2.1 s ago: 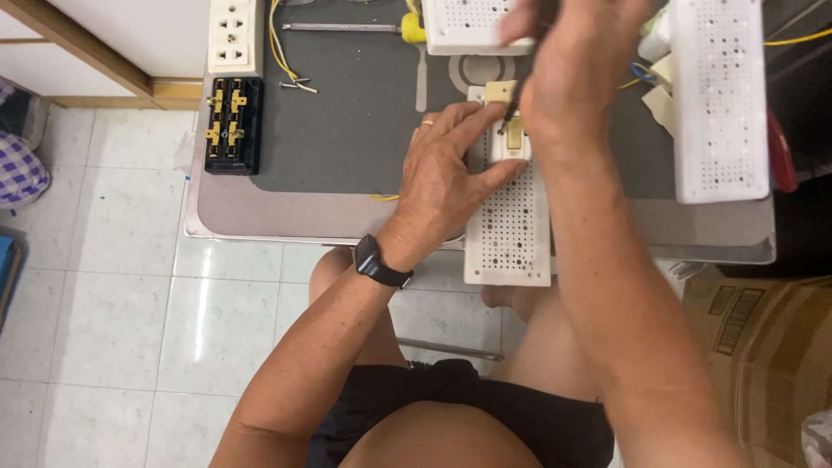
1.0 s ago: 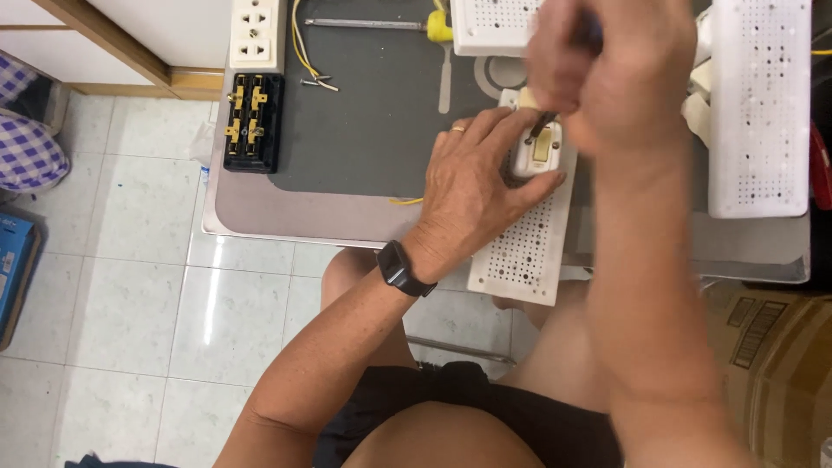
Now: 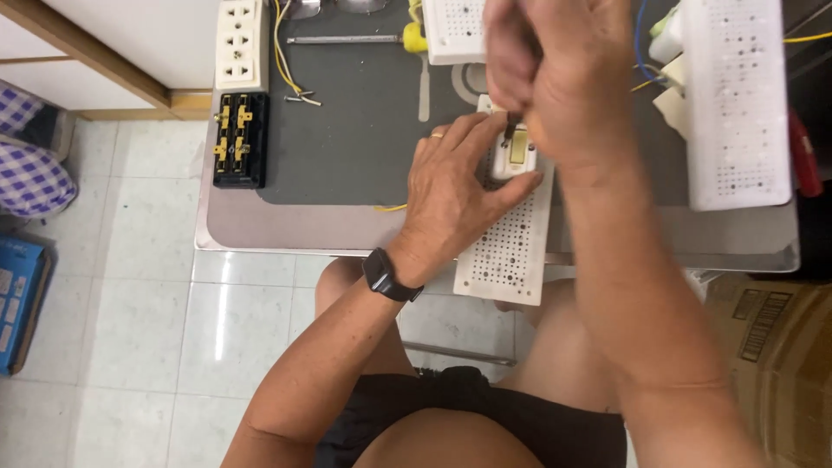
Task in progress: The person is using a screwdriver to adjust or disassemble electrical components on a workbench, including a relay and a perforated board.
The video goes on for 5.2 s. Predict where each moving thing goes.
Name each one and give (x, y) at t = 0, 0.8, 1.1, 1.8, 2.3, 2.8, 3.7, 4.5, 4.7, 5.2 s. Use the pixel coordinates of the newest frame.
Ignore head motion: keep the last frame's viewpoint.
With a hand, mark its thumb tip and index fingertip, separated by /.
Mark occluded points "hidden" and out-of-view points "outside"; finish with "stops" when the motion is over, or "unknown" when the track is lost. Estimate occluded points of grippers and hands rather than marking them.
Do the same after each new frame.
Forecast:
black screwdriver with blue cap: (514, 120) (506, 98) (517, 95) (544, 87) (533, 101) (544, 82) (551, 78) (593, 100) (599, 106) (596, 108)
right hand: outside/(500, 36) outside/(511, 55) outside/(524, 79) (584, 48)/(559, 42) (553, 68)/(522, 57) (541, 46)/(547, 32) (525, 76)/(526, 23) (593, 58)/(598, 23) (608, 56)/(619, 27) (606, 57)/(617, 28)

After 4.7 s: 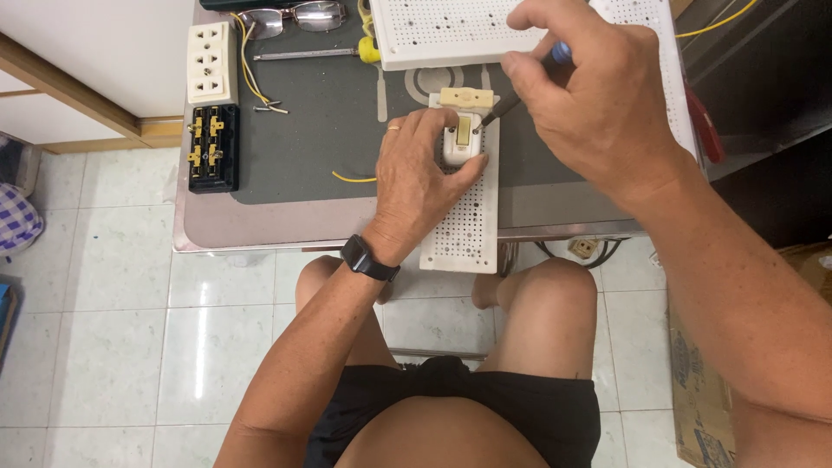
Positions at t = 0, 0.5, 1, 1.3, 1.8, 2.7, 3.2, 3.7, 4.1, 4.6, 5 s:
black screwdriver with blue cap: (515, 92) (513, 95) (498, 83) (486, 86) (491, 84) (552, 102) (552, 155) (556, 163) (561, 161) (553, 168) (552, 168)
white switch with yellow rocker and wires: (463, 137) (463, 139) (463, 140) (462, 140) (458, 138) (459, 135) (453, 122) (268, 1) (226, 55) (246, 23) (241, 78)
left hand: (478, 160)/(453, 127) (478, 162)/(454, 130) (481, 162)/(457, 115) (485, 162)/(458, 117) (483, 160)/(455, 114) (477, 156)/(457, 104) (482, 133)/(459, 86) outside/(279, 24) (245, 74)/(239, 34) outside (240, 59)/(244, 71)
right hand: (516, 52)/(519, 29) (515, 54)/(518, 30) (506, 53)/(484, 26) (485, 45)/(472, 33) (483, 67)/(475, 36) (573, 82)/(554, 31) (574, 142)/(568, 112) (578, 154)/(576, 130) (594, 155)/(602, 134) (586, 160)/(588, 145) (586, 161)/(584, 149)

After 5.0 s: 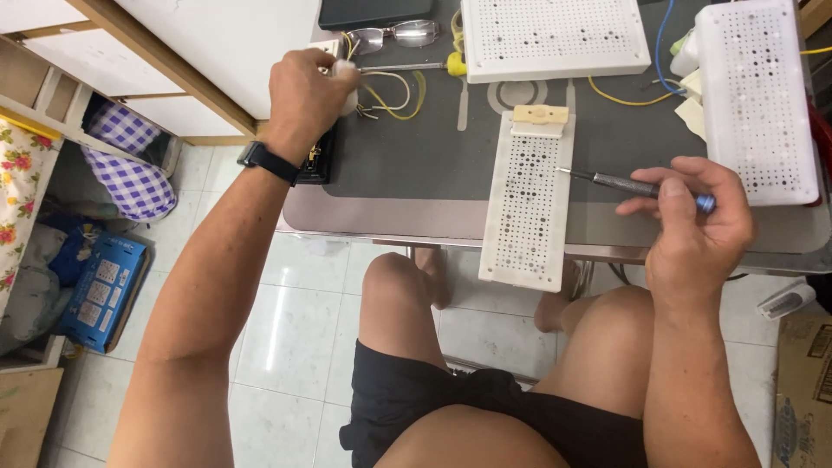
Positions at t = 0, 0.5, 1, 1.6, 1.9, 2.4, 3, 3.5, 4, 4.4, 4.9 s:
black screwdriver with blue cap: (634, 186) (634, 188) (634, 188) (635, 185) (635, 185) (635, 187) (655, 185) (652, 179) (626, 183) stops
white switch with yellow rocker and wires: (345, 86) (355, 102) (350, 106) (354, 80) (322, 32) (343, 90) stops
beige fuse cover: (539, 114) (539, 114) (539, 114) (539, 114) (539, 114) (539, 114) (539, 114) (539, 114) (551, 111) (559, 98) (444, 123)
left hand: (345, 70)/(347, 80) (336, 68)/(351, 67) (339, 133)/(363, 82) (359, 76)/(328, 87) (314, 10)/(315, 44) (343, 56)/(321, 90) (307, 118)/(276, 103) (414, 135)/(402, 106) (562, 126)/(536, 130) (547, 112)/(529, 116) (347, 130)/(319, 148)
right hand: (675, 181)/(674, 167) (675, 181)/(675, 168) (673, 181)/(671, 168) (673, 180)/(673, 168) (675, 179)/(672, 169) (674, 179)/(672, 167) (704, 176)/(724, 146) (696, 177)/(719, 144) (661, 173)/(665, 159) stops

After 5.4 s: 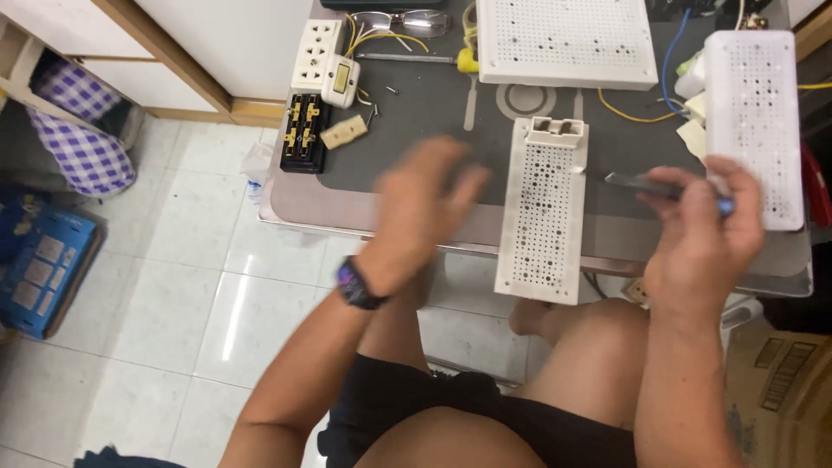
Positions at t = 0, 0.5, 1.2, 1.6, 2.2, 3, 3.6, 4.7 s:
black screwdriver with blue cap: (663, 190) (659, 118) (601, 132) (573, 138) (602, 94) (591, 102) (583, 108) (612, 113)
white fuse holder base: (554, 133) (572, 150) (575, 159) (559, 160) stops
left hand: (471, 169)/(460, 142) (562, 163)/(562, 136) (569, 172)/(567, 149) (555, 178)/(566, 151) (556, 180)/(558, 153) (556, 177)/(560, 153) (549, 180)/(568, 129) (557, 180)/(566, 148)
right hand: (696, 182)/(712, 163) (771, 54)/(749, 13) (636, 82)/(608, 67) (590, 86)/(562, 94) (592, 97)/(588, 81) (595, 108)/(569, 83) (572, 93)/(577, 87) (594, 107)/(578, 81)

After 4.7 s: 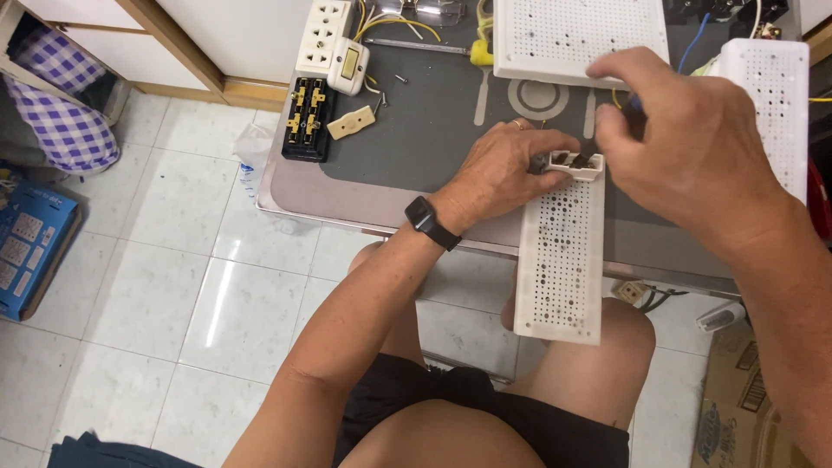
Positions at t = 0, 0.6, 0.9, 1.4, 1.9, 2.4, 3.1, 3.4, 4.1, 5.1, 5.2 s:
black screwdriver with blue cap: (633, 117) (632, 113) (634, 112) (624, 118) (627, 118) (638, 130) (659, 140) (656, 133) (653, 105) (662, 117) (667, 123)
white fuse holder base: (575, 165) (573, 165) (573, 165) (571, 165) (569, 164) (578, 159) (574, 152) stops
left hand: (567, 181)/(578, 149) (565, 179)/(577, 156) (566, 179)/(577, 155) (566, 180)/(578, 162) (566, 180)/(577, 163) (573, 175)/(578, 147) (560, 166)/(574, 139) (563, 167)/(575, 139) (558, 165)/(579, 132) (561, 163)/(573, 134) (559, 161)/(570, 135)
right hand: (615, 109)/(600, 81) (622, 105)/(604, 80) (620, 105)/(605, 72) (612, 104)/(607, 93) (634, 127)/(600, 84) (637, 117)/(635, 66) (663, 132)/(674, 90) (641, 123)/(635, 97) (648, 120)/(637, 64) (657, 113)/(644, 55) (668, 110)/(662, 49)

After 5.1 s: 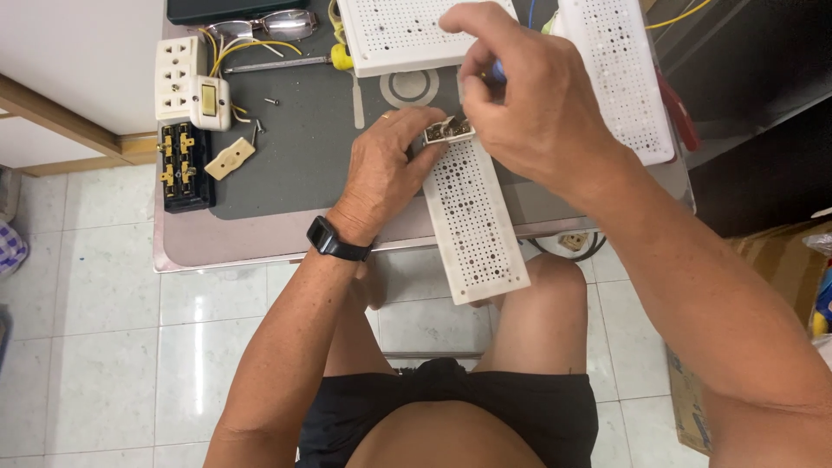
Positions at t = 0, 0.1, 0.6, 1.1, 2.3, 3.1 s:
black screwdriver with blue cap: (491, 83) (495, 88) (540, 163) (494, 181) (494, 223) (484, 209)
white fuse holder base: (449, 130) (447, 127) (438, 109) (435, 107) (439, 109) (440, 79)
narrow white perforated board: (471, 212) (471, 212) (471, 212) (471, 212) (473, 199) (467, 188)
left hand: (441, 145)/(442, 115) (440, 143)/(440, 116) (432, 127)/(427, 107) (426, 118)/(437, 99) (459, 121)/(456, 119) (465, 99)/(474, 79)
right hand: (488, 80)/(452, 30) (494, 76)/(462, 22) (565, 134)/(571, 107) (519, 160)/(524, 132) (504, 169)/(492, 144) (492, 164)/(478, 132)

